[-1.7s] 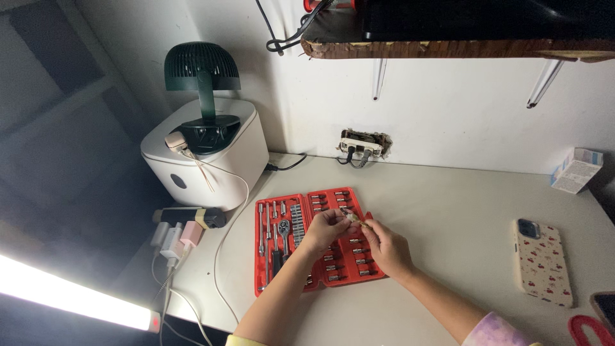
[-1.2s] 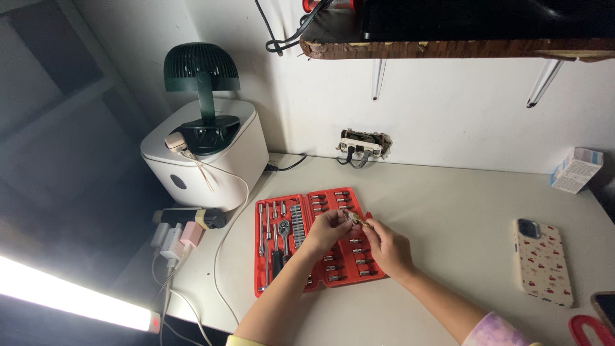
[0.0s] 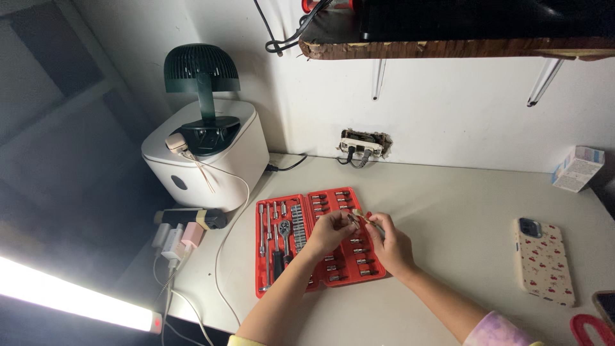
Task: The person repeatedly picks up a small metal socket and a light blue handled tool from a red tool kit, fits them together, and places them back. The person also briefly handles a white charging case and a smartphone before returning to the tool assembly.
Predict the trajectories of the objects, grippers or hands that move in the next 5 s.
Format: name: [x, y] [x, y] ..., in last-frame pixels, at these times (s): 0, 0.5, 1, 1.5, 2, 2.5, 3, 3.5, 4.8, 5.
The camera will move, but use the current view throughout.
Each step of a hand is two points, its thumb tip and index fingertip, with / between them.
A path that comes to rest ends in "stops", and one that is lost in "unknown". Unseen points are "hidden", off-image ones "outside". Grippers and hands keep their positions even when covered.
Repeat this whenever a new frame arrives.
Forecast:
left hand: [354, 226]/[355, 223] [353, 227]/[354, 224] [354, 228]/[354, 222] [353, 227]/[354, 222] [352, 224]/[355, 219] [350, 221]/[354, 219] [348, 218]/[353, 215] stops

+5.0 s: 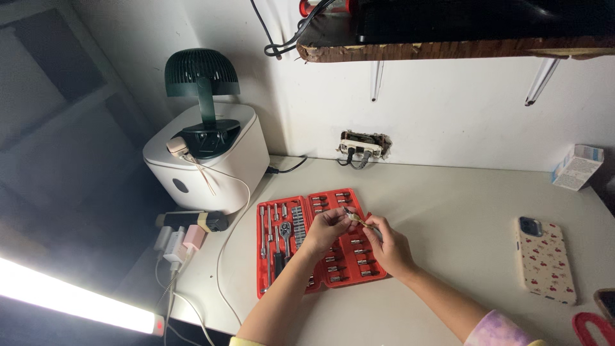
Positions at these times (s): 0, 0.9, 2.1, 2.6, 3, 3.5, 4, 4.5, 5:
small metal bit socket: [348, 212] [349, 212] [351, 216] [353, 220] stops
left hand: [349, 217]/[355, 211] [351, 221]/[357, 214] [352, 221]/[360, 215] [354, 221]/[361, 219] stops

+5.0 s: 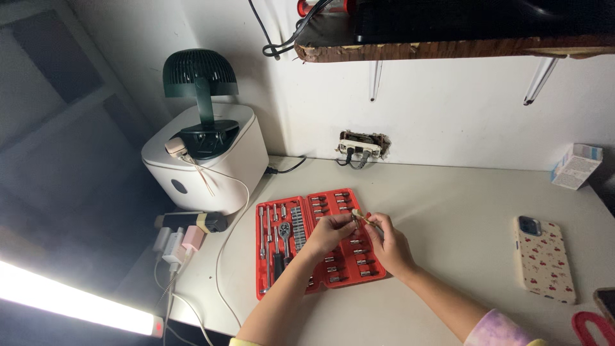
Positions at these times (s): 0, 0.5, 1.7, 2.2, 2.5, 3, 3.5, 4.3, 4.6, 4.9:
small metal bit socket: [356, 223] [355, 224] [350, 220] [350, 218] [349, 215] stops
left hand: [354, 223]/[361, 219] [355, 225]/[362, 222] [351, 220]/[358, 216] [350, 219]/[357, 216] [349, 218]/[356, 213] stops

